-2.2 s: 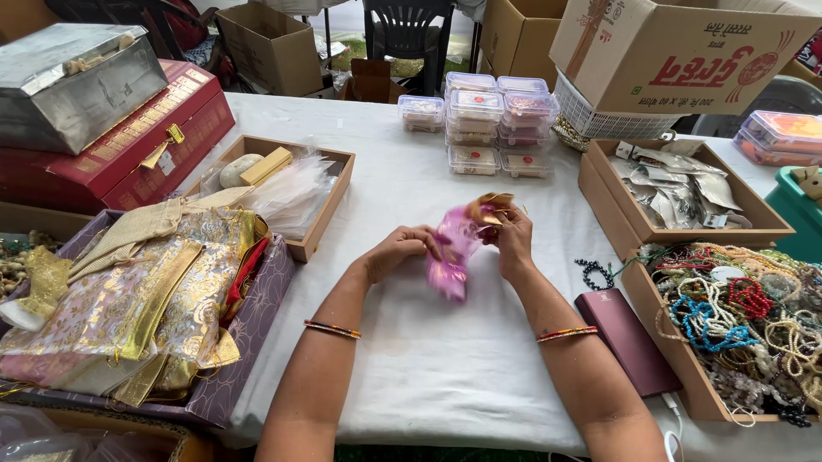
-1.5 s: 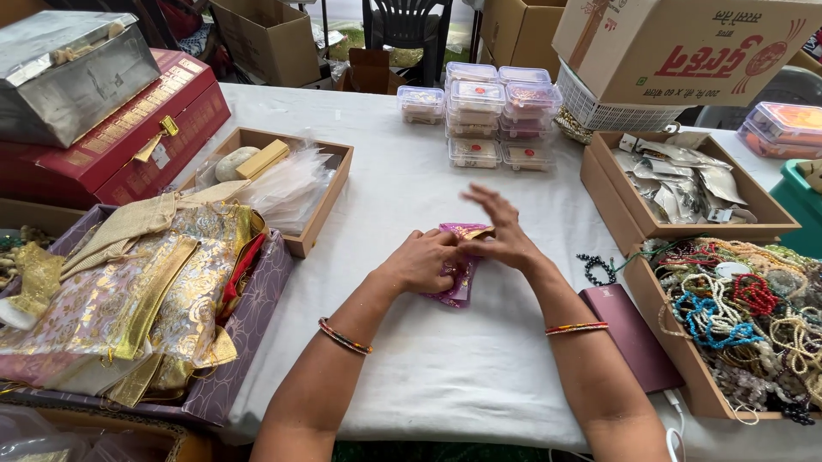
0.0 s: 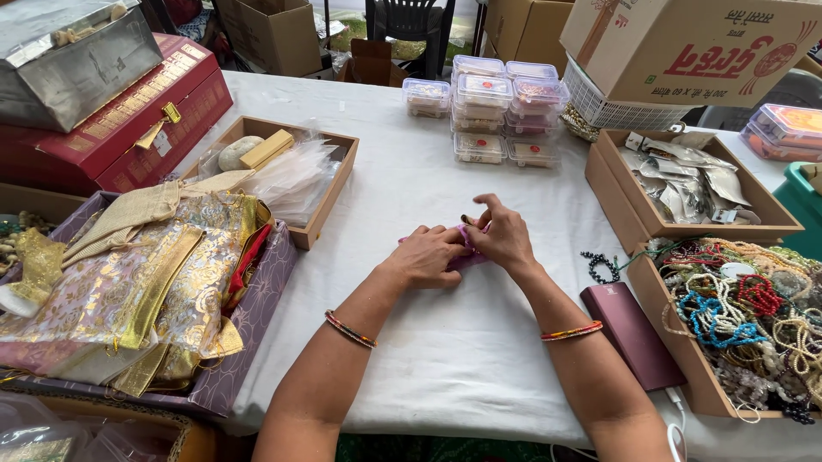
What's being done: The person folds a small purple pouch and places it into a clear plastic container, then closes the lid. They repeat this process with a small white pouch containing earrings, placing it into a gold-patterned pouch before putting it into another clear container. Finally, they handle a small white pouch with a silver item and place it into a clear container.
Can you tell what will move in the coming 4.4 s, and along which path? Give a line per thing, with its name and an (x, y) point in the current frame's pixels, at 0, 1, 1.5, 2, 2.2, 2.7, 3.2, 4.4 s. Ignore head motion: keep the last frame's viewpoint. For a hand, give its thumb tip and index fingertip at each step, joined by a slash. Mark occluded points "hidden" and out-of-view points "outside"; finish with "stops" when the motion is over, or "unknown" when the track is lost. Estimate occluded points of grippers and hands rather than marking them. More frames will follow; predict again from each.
small purple pouch with gold pattern: (460, 249) (466, 247) (469, 237) (446, 245) (439, 244) (437, 239) (439, 236) (447, 220)
left hand: (454, 276)/(455, 262) (451, 270)/(454, 264) (457, 274)/(462, 254) (441, 257)/(445, 251) (436, 241)/(435, 228) (423, 247)/(426, 238) (436, 216)/(433, 218) (432, 221)/(434, 220)
right hand: (467, 228)/(477, 200) (469, 238)/(492, 240) (488, 210)/(493, 209) (448, 237)/(450, 226) (441, 244)/(445, 232) (440, 262)/(439, 249) (458, 216)/(457, 212) (453, 223)/(451, 222)

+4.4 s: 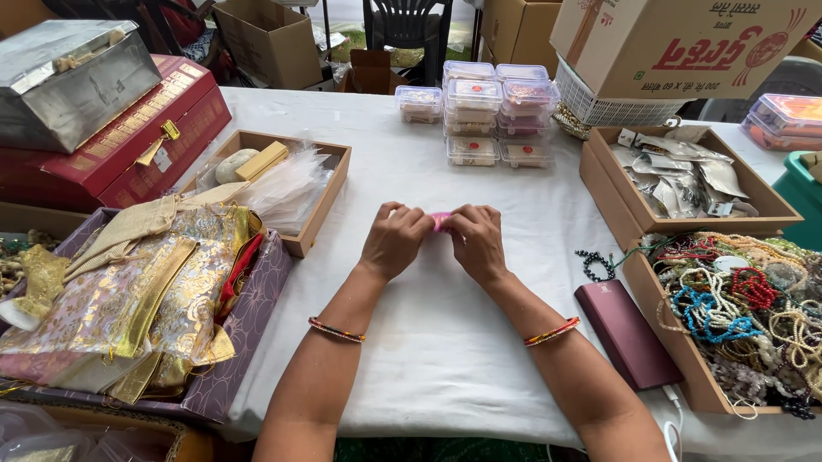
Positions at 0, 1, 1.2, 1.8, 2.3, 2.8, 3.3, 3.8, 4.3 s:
small purple pouch with gold pattern: (439, 223) (437, 242) (438, 246) (437, 246) (440, 242) (438, 238) (445, 239) stops
left hand: (425, 224)/(426, 224) (428, 233)/(424, 228) (433, 235)/(428, 221) (434, 239)/(432, 226) (429, 231)/(431, 225) (433, 240)/(416, 205) (447, 255)/(436, 236) stops
right hand: (446, 227)/(443, 225) (445, 239)/(447, 228) (446, 234)/(449, 227) (445, 231)/(446, 227) (450, 225)/(448, 222) (456, 218)/(450, 214) (453, 223)/(458, 224) (451, 230)/(455, 217) (463, 230)/(459, 221)

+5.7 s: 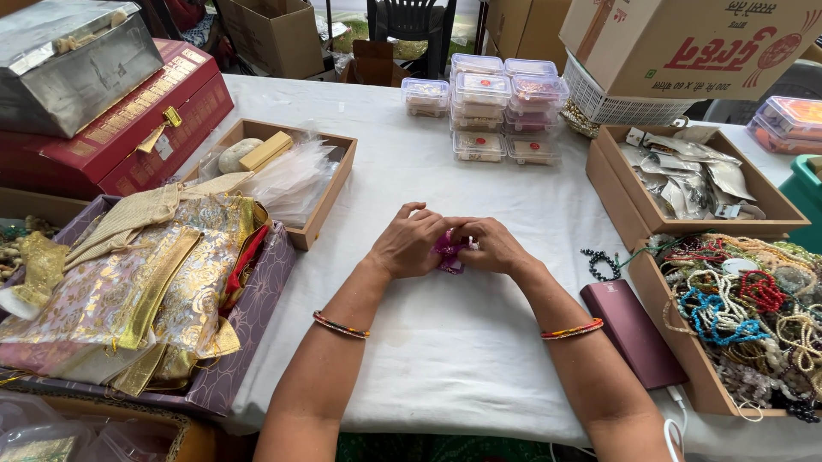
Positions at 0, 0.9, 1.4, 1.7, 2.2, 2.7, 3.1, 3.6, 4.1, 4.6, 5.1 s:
small purple pouch with gold pattern: (448, 250) (447, 253) (444, 253) (442, 251) (442, 232) (439, 227) (442, 233) (447, 243) (445, 244) (451, 212) (458, 216)
left hand: (450, 253)/(467, 216) (431, 249)/(433, 243) (433, 261)/(441, 246) (432, 279)/(439, 245) (439, 215)/(437, 218) (426, 210)/(427, 206) (423, 214)/(423, 215) (428, 237)/(439, 227) (425, 242)/(443, 227) (428, 221)/(449, 212) (434, 225)/(453, 222)
right hand: (462, 254)/(453, 244) (448, 262)/(450, 249) (461, 265)/(455, 261) (461, 272)/(456, 259) (458, 224)/(458, 219) (459, 215)/(454, 207) (461, 213)/(459, 216) (461, 219)/(468, 213) (466, 213)/(464, 212) (476, 207)/(484, 184) (476, 213)/(476, 207)

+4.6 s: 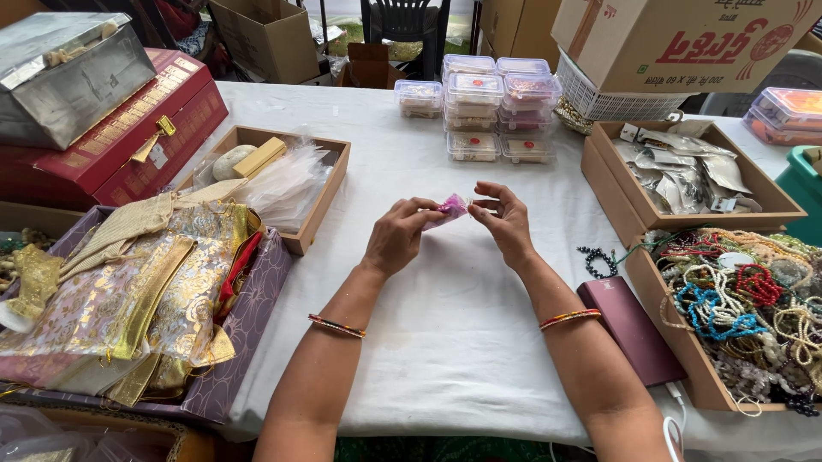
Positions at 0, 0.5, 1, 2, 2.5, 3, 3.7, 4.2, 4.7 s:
small purple pouch with gold pattern: (444, 212) (451, 216) (453, 219) (457, 226) (461, 224) (457, 224) (443, 220) (442, 228) (445, 241)
left hand: (422, 222)/(442, 212) (428, 226)/(447, 223) (437, 231)/(451, 226) (444, 240)/(455, 234) (445, 237)/(456, 232) (444, 235)/(453, 230) (431, 221)/(441, 199) (430, 228)/(432, 217) (425, 239)/(448, 223)
right hand: (470, 207)/(477, 184) (470, 213)/(469, 207) (462, 216)/(463, 204) (460, 221)/(461, 219) (463, 220)/(458, 210) (466, 220)/(463, 214) (457, 217)/(454, 210) (458, 211)/(453, 204) (459, 206)/(445, 201)

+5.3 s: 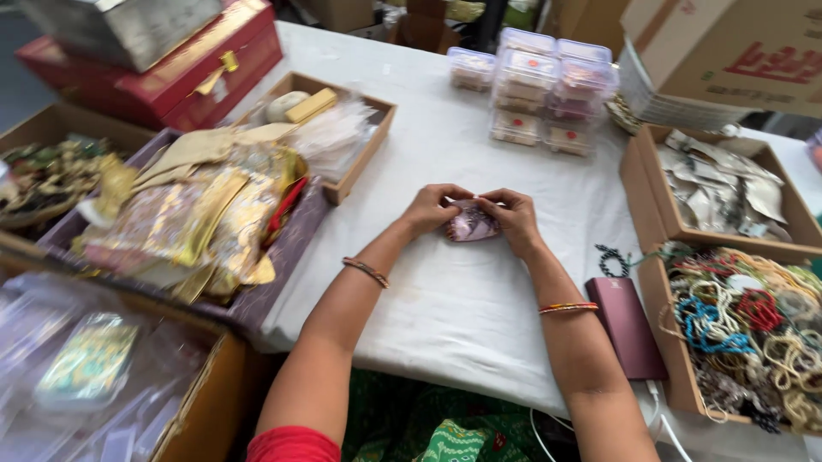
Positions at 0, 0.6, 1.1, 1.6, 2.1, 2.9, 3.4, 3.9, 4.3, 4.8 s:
small purple pouch with gold pattern: (471, 222) (475, 222) (475, 233) (474, 230) (515, 196) (551, 176) (473, 215) (467, 227) stops
clear plastic container with hinged lid: hidden hidden hidden hidden (462, 190) (478, 216) (475, 218) (470, 228) stops
left hand: (457, 210)/(472, 196) (56, 104)/outside unknown
right hand: (480, 199)/(478, 197) (488, 202)/(485, 200) (487, 211)/(482, 210) (485, 209)/(482, 209) (541, 185)/(540, 185) (572, 180)/(575, 177) (489, 198)/(489, 194) (479, 216)/(481, 214) (476, 222)/(479, 224) (473, 239)/(477, 231)

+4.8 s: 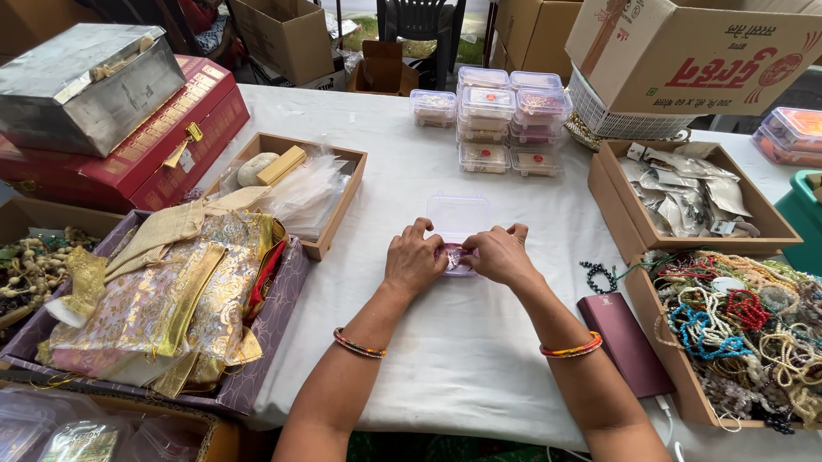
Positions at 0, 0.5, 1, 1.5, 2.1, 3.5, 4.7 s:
small purple pouch with gold pattern: (456, 258) (458, 257) (452, 254) (456, 252) (452, 239) (444, 244) (443, 244)
clear plastic container with hinged lid: (457, 254) (458, 254) (456, 248) (457, 252) (452, 238) (444, 242) (443, 241)
left hand: (443, 253)/(437, 247) (444, 253)/(436, 247) (449, 256)/(437, 201) (452, 273)/(452, 240) (445, 246)/(443, 228) (442, 242)/(434, 210) (436, 235)/(438, 218)
right hand: (462, 263)/(465, 256) (460, 272)/(470, 195) (462, 267)/(477, 207) (465, 280)/(467, 233) (459, 254)/(462, 233) (455, 250)/(456, 221) (458, 247)/(456, 227)

